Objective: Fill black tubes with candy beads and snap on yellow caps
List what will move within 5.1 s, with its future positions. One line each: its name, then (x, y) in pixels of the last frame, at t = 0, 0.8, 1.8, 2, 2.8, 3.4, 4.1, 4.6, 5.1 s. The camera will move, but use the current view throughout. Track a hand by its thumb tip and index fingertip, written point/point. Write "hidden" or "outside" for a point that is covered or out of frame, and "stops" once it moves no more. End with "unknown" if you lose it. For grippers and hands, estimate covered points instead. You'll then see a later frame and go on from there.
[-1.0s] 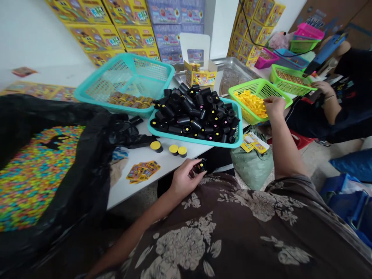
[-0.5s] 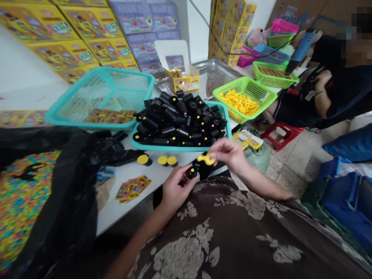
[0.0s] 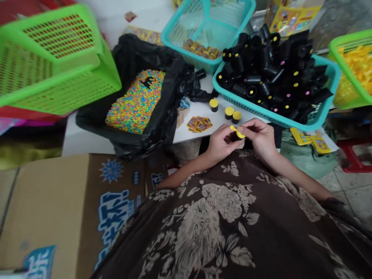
black tube: (234, 136) (231, 134) hidden hidden hidden (221, 120) (218, 116) hidden hidden
yellow cap: (239, 133) (235, 131) (235, 131) (234, 134) (231, 130) (225, 116) (223, 112) hidden hidden
black tube: hidden hidden hidden hidden hidden hidden (267, 53) (146, 109) (149, 111)
left hand: (243, 141)/(237, 138) (241, 136)/(230, 136) (234, 127)/(226, 133) (232, 129)/(226, 135) (231, 136)/(227, 137) (227, 123)/(220, 123) (223, 117)/(221, 110) (224, 127)/(224, 122) (217, 130)/(215, 128)
right hand: (236, 127)/(242, 129) (233, 125)/(238, 131) (233, 121)/(236, 126) (230, 129)/(234, 127) (229, 134)/(230, 133) (270, 94)/(268, 86) (267, 47)/(270, 33) (150, 112)/(144, 105) (153, 113)/(147, 113)

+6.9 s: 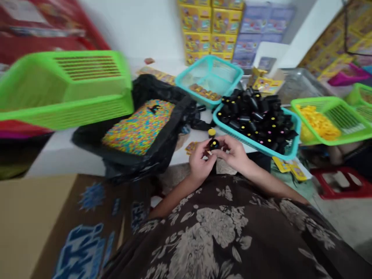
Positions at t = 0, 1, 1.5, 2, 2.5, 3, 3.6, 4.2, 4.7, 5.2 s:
black tube: (214, 145) (236, 158) (254, 164) (250, 159) (243, 156) (244, 158) (241, 160) (240, 160) (238, 161) (244, 163)
yellow cap: hidden hidden hidden (254, 153) (244, 152) (252, 155) (246, 156) (245, 156) (244, 156) (245, 159)
left hand: (216, 151)/(211, 141) (242, 165)/(233, 155) (259, 171)/(252, 161) (261, 165)/(252, 155) (249, 161)/(240, 148) (250, 161)/(243, 149) (246, 163)/(245, 153) (243, 163)/(244, 154) (242, 163)/(244, 155) (242, 160)/(240, 153)
right hand: (212, 151)/(213, 144) (323, 127)/(322, 125) (326, 126)/(321, 121) (256, 155)/(252, 153) (239, 155)/(241, 152) (255, 153)/(250, 154) (248, 156)/(250, 156) (244, 156)/(245, 157) (241, 158)/(241, 155) (239, 163)/(244, 154)

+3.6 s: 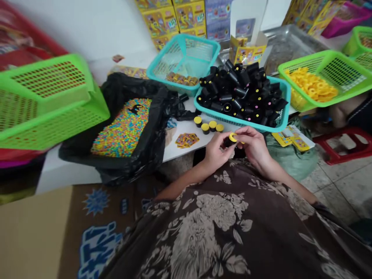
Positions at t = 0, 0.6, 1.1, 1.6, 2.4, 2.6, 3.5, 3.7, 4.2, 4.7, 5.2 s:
left hand: (235, 144)/(232, 134) (232, 144)/(231, 135) (230, 144)/(229, 136) (228, 142)/(226, 135) (229, 141)/(229, 141) (238, 146)/(231, 140) (236, 142)/(226, 145) (236, 142)/(227, 144) (235, 143)/(227, 144) (234, 141)/(224, 144) (227, 135)/(222, 142)
right hand: (234, 136)/(237, 136) (229, 137)/(232, 138) (226, 140)/(228, 137) (226, 145)/(231, 135) (231, 138)/(232, 139) (230, 132)/(234, 137) (228, 132)/(229, 138) (228, 132)/(229, 137) (227, 132)/(232, 138) (226, 131)/(231, 138) (224, 130)/(228, 136)

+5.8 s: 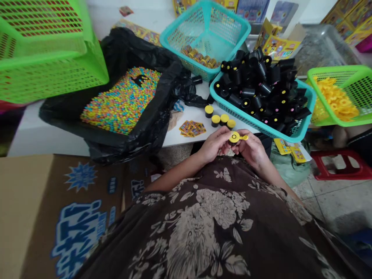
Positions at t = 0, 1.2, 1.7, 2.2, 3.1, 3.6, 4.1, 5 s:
black tube: (232, 143) (221, 135) (224, 130) hidden hidden (221, 129) stops
yellow cap: (234, 137) (224, 130) (227, 126) hidden hidden (222, 125) stops
black tube: hidden hidden (258, 89) (127, 106) (195, 114) (237, 140) (241, 144) (249, 138)
left hand: (233, 132)/(229, 138) (227, 134)/(219, 136) (228, 132)/(221, 127) unknown
right hand: (245, 135)/(236, 136) (238, 128)/(238, 131) (249, 93)/(251, 87) (134, 109)/(129, 110) (190, 125)/(193, 114) (331, 92)/(321, 95) (318, 109)/(324, 104) (280, 133)/(280, 138)

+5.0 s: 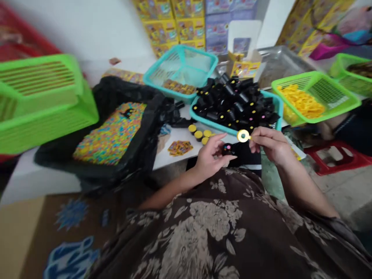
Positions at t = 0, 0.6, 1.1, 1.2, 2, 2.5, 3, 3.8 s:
black tube: (227, 149) (211, 154) (206, 153) (206, 152) (209, 153) (207, 155) (206, 157) (208, 160)
yellow cap: (243, 136) (214, 151) (210, 150) (210, 149) (209, 147) (207, 149) (206, 152) (209, 156)
left hand: (234, 158)/(226, 136) (223, 157)/(219, 145) (219, 155)/(214, 145) (218, 156)/(210, 142) (208, 145)/(208, 151) (207, 146)/(207, 152) (207, 146)/(208, 154) (213, 152)/(211, 157)
right hand: (250, 139)/(253, 144) (224, 151)/(229, 152) (211, 151)/(214, 148) (211, 149)/(217, 146) (209, 148)/(214, 145) (210, 152)/(211, 147) (219, 150)/(211, 150) (210, 154)/(214, 153)

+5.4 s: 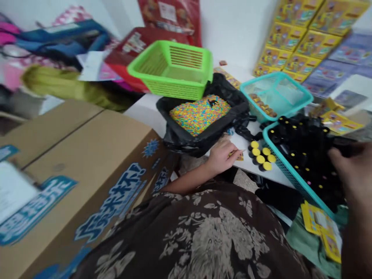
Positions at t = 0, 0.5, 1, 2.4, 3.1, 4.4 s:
black tube: hidden (204, 113) (202, 120) (273, 184) (274, 187) (262, 181)
left hand: (243, 151)/(234, 157) (229, 147)/(221, 154) (224, 149)/(217, 152) (279, 196)/(273, 184) (278, 196)/(274, 185) (269, 177)/(261, 177)
right hand: (323, 141)/(334, 149) (203, 114)/(205, 108) (195, 120)/(198, 120) outside unknown

